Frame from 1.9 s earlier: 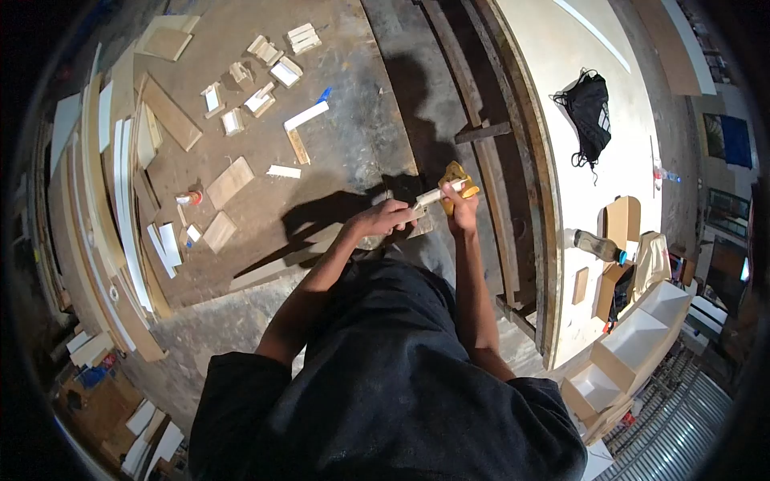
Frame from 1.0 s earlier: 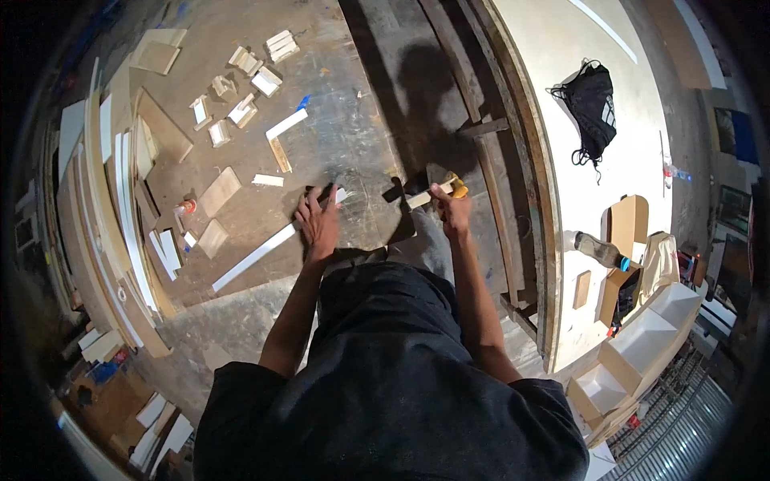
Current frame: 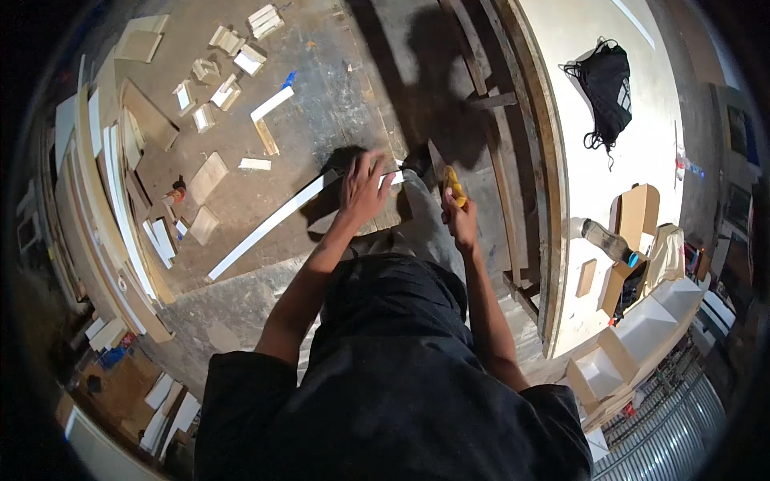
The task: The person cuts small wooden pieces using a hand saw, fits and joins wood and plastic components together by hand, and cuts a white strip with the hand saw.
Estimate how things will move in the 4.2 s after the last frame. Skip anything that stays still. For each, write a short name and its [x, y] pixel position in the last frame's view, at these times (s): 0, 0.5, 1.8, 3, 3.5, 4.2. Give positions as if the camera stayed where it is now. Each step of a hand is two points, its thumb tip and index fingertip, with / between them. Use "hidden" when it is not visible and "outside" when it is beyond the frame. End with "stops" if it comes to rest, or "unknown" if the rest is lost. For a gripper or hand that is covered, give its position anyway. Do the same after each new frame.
hand saw with yellow handle: [448, 178] [434, 206] [457, 197] [426, 197] [422, 194] [408, 182]
short white-faced wood piece: [387, 179] hidden [390, 179] [381, 170] [399, 169] [394, 162]
left hand: [391, 180]/[390, 165] [390, 146]/[384, 126] [389, 191]/[387, 174] [380, 174]/[380, 166] [386, 135]/[379, 108] [388, 139]/[360, 116]
right hand: [448, 188]/[447, 201] [436, 227]/[435, 238] [457, 212]/[459, 226] [424, 231]/[424, 238] [417, 236]/[420, 243] [407, 226]/[412, 231]

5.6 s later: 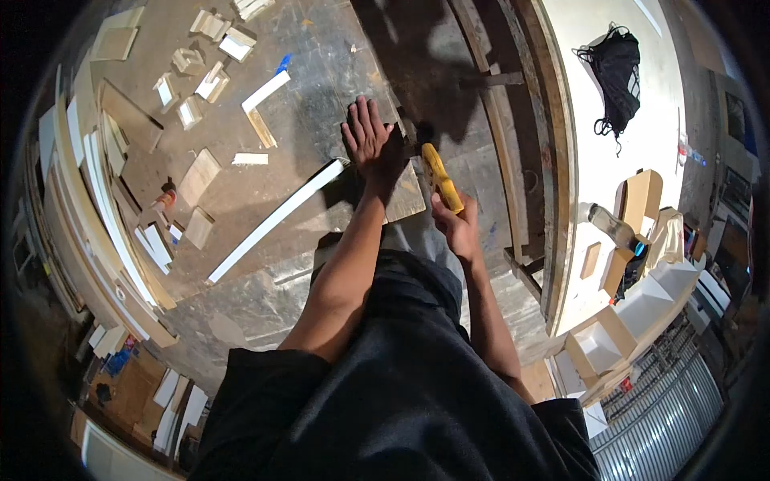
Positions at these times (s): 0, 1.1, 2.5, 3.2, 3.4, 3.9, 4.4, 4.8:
hand saw with yellow handle: [431, 162] [427, 127] [430, 151] [382, 125] [389, 125] [388, 118] stops
short white-faced wood piece: hidden hidden [316, 177] [243, 233] [242, 219] [276, 129] [285, 98] [284, 103]
left hand: [395, 124]/[372, 100] [406, 169]/[404, 148] [316, 182]/[332, 186] [240, 223]/[243, 222] [236, 209]/[239, 206] [264, 137]/[256, 130] [266, 97]/[265, 76] [267, 96]/[267, 81]
right hand: [435, 199]/[438, 209] [411, 152]/[422, 146] [410, 209]/[414, 194] [364, 225]/[363, 214] [371, 226]/[373, 212] [290, 141]/[295, 136] [301, 109]/[306, 101] [291, 111]/[297, 100]

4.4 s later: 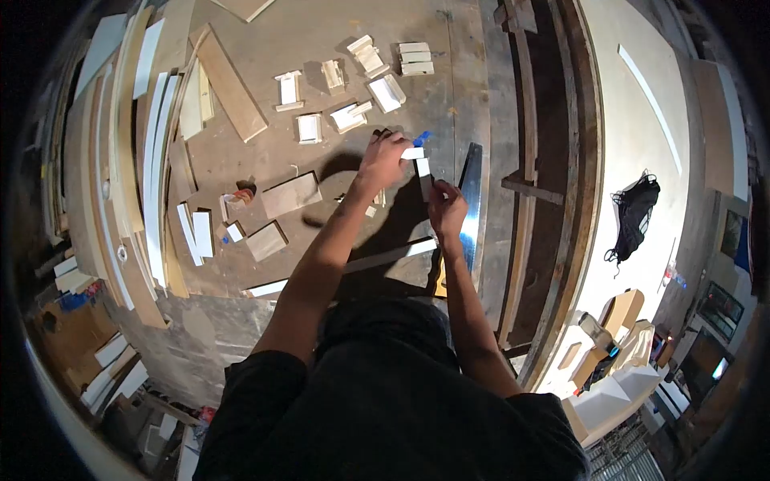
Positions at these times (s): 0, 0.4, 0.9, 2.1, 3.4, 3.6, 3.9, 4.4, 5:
short white-faced wood piece: [425, 176] [423, 179] [423, 181] [422, 180] [360, 299] [345, 309] [316, 312] [322, 316] [348, 323]
longer white-faced wood piece: [409, 153] [412, 158] [408, 158] [367, 168] [348, 251] [331, 260] [297, 269] [294, 275] [311, 273]
narrow bare wood slat: [380, 189] [380, 189] [380, 189] [390, 183] [382, 168] stops
left hand: [404, 163]/[411, 145] [409, 165]/[415, 152] [403, 168]/[405, 152] [364, 174]/[365, 170] [336, 266]/[335, 253] [316, 274]/[313, 263] [279, 280]/[286, 277] [277, 289]/[283, 283] [294, 289]/[299, 282]
right hand: [433, 191]/[438, 186] [423, 188]/[431, 181] [423, 188]/[431, 186] [399, 195]/[402, 196] [360, 291]/[351, 289] [345, 302]/[337, 292] [323, 323]/[322, 300] [321, 329]/[320, 309] [347, 311]/[350, 318]

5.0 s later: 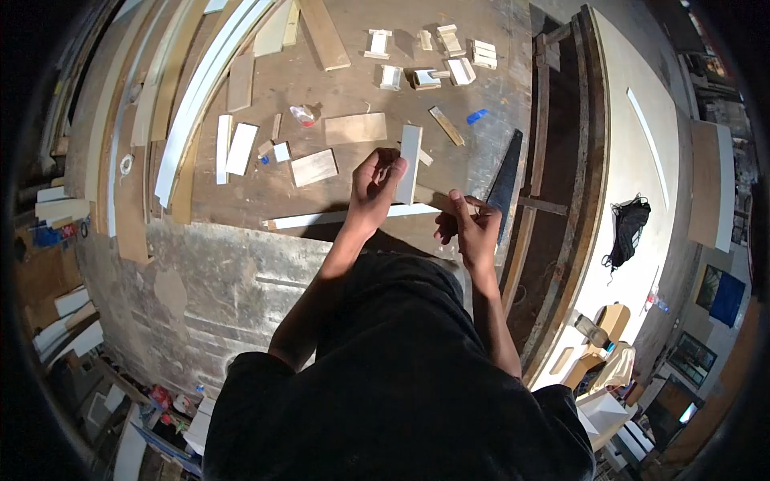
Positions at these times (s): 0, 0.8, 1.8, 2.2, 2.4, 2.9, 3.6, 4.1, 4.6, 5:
short white-faced wood piece: [450, 206] [435, 192] [395, 179] [394, 179] [398, 180] [389, 178] stops
longer white-faced wood piece: [408, 164] [417, 151] [358, 158] [333, 160] [317, 160] [309, 180] [328, 190] [321, 192] stops
wooden glue spreader stick: hidden hidden hidden hidden hidden [264, 119] [284, 116] [284, 117] [288, 116] [317, 120]
left hand: [403, 160]/[403, 162] [402, 150]/[400, 144] [343, 155]/[361, 164] [316, 154]/[343, 160] [291, 157]/[328, 155] [288, 181]/[313, 167] [323, 194]/[320, 185] [322, 210]/[292, 186] [317, 128]/[305, 110] [315, 133]/[284, 104]
right hand: [455, 190]/[444, 208] [446, 185]/[432, 196] [395, 179]/[400, 174] [396, 180]/[402, 171] [396, 186]/[405, 171] [358, 151]/[369, 139] [300, 109]/[311, 108] [289, 118]/[309, 115] [303, 118]/[313, 111] [361, 114]/[359, 122]

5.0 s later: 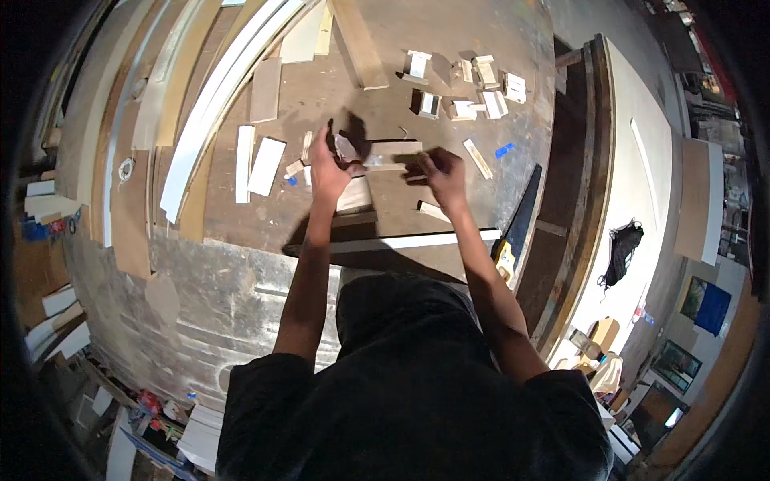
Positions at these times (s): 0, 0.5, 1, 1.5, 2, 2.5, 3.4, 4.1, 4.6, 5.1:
short white-faced wood piece: [433, 212] [434, 210] [455, 200] [532, 298] [518, 339] [516, 346] [503, 382] [491, 391] [489, 414] [488, 417]
wooden glue spreader stick: [392, 165] [507, 234] [565, 267] [590, 308] [572, 355] [571, 366] [554, 381] [567, 407] [554, 415] [538, 413]
left hand: [358, 161]/[328, 126] [452, 224]/[429, 224] [452, 214]/[444, 210] [507, 316]/[517, 300] [504, 345]/[509, 325] [503, 353]/[507, 332] [483, 383]/[484, 375] [474, 386]/[476, 386] [468, 400]/[471, 403] [465, 409]/[465, 409]
right hand: [421, 153]/[416, 161] [507, 249]/[511, 252] [544, 278]/[545, 274] [570, 299]/[569, 285] [559, 327]/[562, 320] [559, 339]/[562, 335] [558, 332]/[561, 334] [573, 364]/[575, 356] [561, 390]/[569, 386] [555, 388]/[561, 383]

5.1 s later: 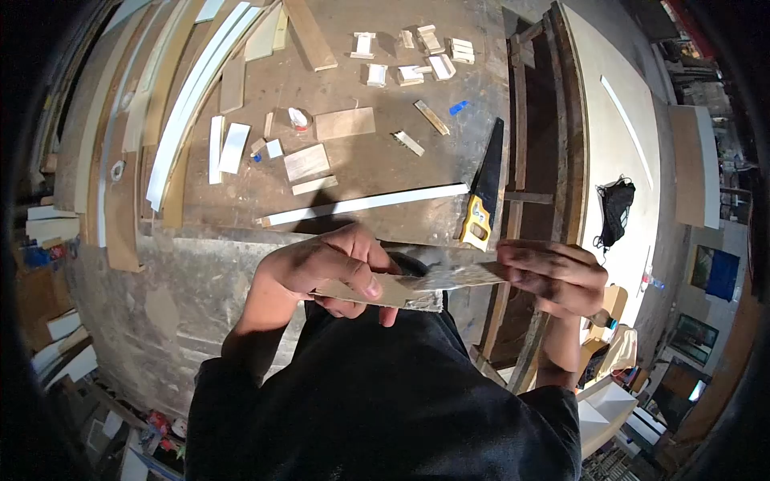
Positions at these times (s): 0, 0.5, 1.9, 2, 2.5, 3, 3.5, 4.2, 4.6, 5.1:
short white-faced wood piece: [385, 292] [381, 293] [265, 177] [254, 168] [275, 109] [280, 108] [284, 103] [274, 111] [304, 130] [341, 155]
wooden glue spreader stick: [457, 277] [451, 281] [310, 104] [302, 105] [294, 111] [297, 105] [307, 92] [351, 70] [375, 100] [411, 127]
small red and white glue cup: [298, 119] [298, 119] [298, 119] [298, 119] [295, 120] [298, 114] [300, 109] [294, 100] stops
left hand: [367, 296]/[385, 316] [375, 300]/[386, 317] [264, 183]/[279, 183] [260, 174]/[265, 172] [303, 121]/[275, 105] [300, 111]/[278, 106] [306, 112]/[278, 101] [262, 109]/[295, 112] [294, 122]/[318, 140] [318, 160]/[330, 165]
right hand: [514, 285]/[521, 277] [500, 280]/[507, 277] [311, 110]/[315, 109] [305, 109]/[311, 110] [297, 113]/[302, 112] [300, 105]/[302, 108] [316, 86]/[318, 92] [381, 69]/[376, 55] [408, 96]/[413, 88] [450, 113]/[452, 101]

